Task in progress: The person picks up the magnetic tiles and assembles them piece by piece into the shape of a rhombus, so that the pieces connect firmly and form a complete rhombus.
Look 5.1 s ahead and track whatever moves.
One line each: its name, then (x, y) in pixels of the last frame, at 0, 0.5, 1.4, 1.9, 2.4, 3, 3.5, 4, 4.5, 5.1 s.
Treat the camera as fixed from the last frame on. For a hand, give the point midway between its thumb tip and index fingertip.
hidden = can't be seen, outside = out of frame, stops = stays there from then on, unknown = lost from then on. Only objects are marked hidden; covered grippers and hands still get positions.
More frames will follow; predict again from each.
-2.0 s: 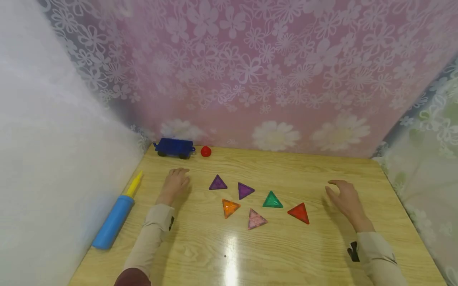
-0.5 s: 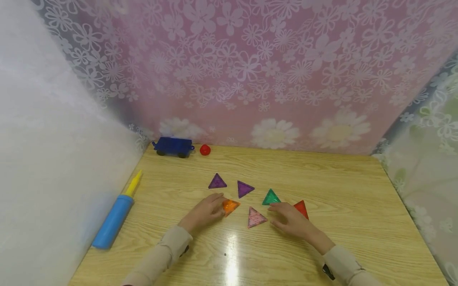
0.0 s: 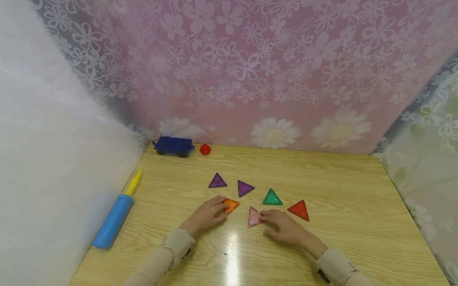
orange triangular magnetic tile: (230, 206) (231, 207) (233, 215) (234, 219) (234, 221) (233, 221) (234, 221) (233, 221) (235, 220) (238, 220)
pink triangular magnetic tile: (255, 217) (255, 217) (257, 222) (259, 227) (259, 230) (260, 230) (259, 229) (259, 229) (259, 228) (254, 227)
left hand: (233, 211) (233, 213) (235, 221) (235, 226) (236, 228) (237, 219) (237, 221) (237, 222) (240, 223) (245, 223)
right hand: (266, 223) (266, 225) (269, 229) (270, 234) (271, 237) (261, 228) (259, 228) (258, 228) (258, 226) (253, 225)

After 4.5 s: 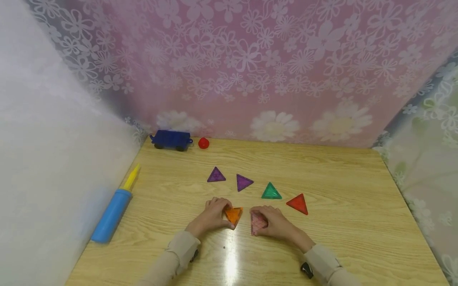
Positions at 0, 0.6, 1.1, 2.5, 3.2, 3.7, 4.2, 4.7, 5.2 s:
orange triangular magnetic tile: (234, 214) (237, 215) (239, 218) (236, 222) stops
pink triangular magnetic tile: (258, 222) (253, 222) (251, 222) (249, 226) stops
left hand: (239, 218) (245, 218) (246, 220) (244, 223) stops

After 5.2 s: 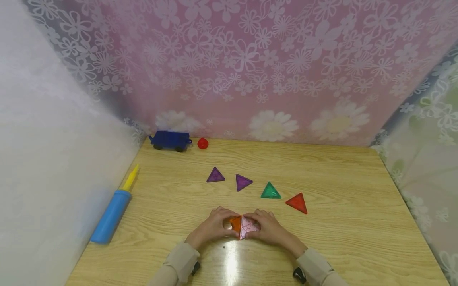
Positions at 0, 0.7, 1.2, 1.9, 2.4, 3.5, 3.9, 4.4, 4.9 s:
dark purple triangular magnetic tile: (215, 176) (215, 176) (215, 176) (215, 176) (216, 179) (227, 194) (229, 197) stops
right hand: (248, 224) (240, 200) (233, 190) (228, 184) (228, 188) (239, 204) (243, 207) (237, 198) (232, 194)

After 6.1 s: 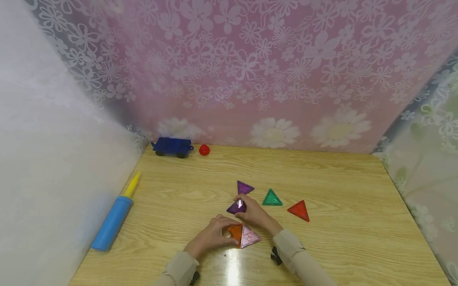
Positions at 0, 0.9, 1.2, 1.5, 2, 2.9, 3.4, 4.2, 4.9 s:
orange triangular magnetic tile: (237, 232) (235, 229) (235, 229) (235, 229) (236, 222) (237, 218) (239, 219) stops
pink triangular magnetic tile: (249, 237) (247, 234) (247, 234) (248, 233) (246, 228) stops
dark purple triangular magnetic tile: (238, 207) (255, 217) (254, 221) (254, 221) (253, 216) (250, 216) stops
left hand: (245, 233) (244, 231) (244, 230) (243, 229) (244, 222) (245, 216) (248, 217) stops
right hand: (239, 207) (261, 211) (261, 215) (260, 216) (260, 210) (254, 212) (252, 214) (249, 218) (249, 217)

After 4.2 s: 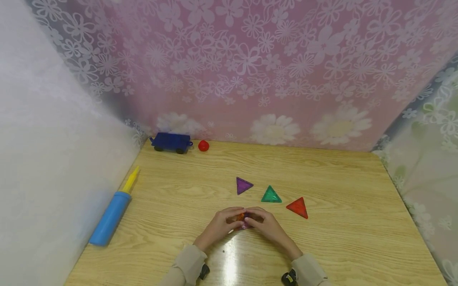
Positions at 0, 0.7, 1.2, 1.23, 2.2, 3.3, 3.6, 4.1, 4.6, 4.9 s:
orange triangular magnetic tile: (240, 217) (239, 217) (238, 217) (238, 217) (231, 214) (218, 210) stops
pink triangular magnetic tile: (245, 225) (244, 225) (245, 223) (245, 223) (238, 219) (226, 215) stops
dark purple triangular magnetic tile: (250, 215) (248, 214) (245, 214) (245, 214) (240, 212) (227, 207) stops
left hand: (249, 216) (249, 217) (247, 214) (247, 214) (242, 213) (229, 209) stops
right hand: (249, 215) (249, 213) (252, 212) (253, 212) (264, 212) (261, 211) (255, 204) (277, 204) (292, 206) (292, 207)

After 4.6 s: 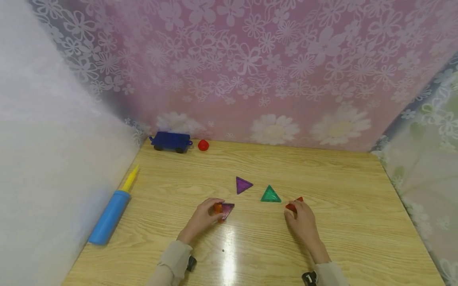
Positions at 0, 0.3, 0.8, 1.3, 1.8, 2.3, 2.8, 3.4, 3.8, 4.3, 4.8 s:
red triangular magnetic tile: (296, 205) (296, 205) (290, 209) (281, 213) (269, 218) (260, 221) (259, 221) (261, 221) (261, 221) (261, 221) (254, 222)
left hand: (229, 208) (229, 208) (229, 207) (228, 207) (228, 207) (228, 207) (230, 204) (256, 214) (265, 225) (264, 228) (257, 228)
right hand: (292, 206) (292, 207) (288, 209) (280, 214) (269, 219) (260, 222) (265, 216) (277, 207) (276, 205) (277, 206) (279, 208)

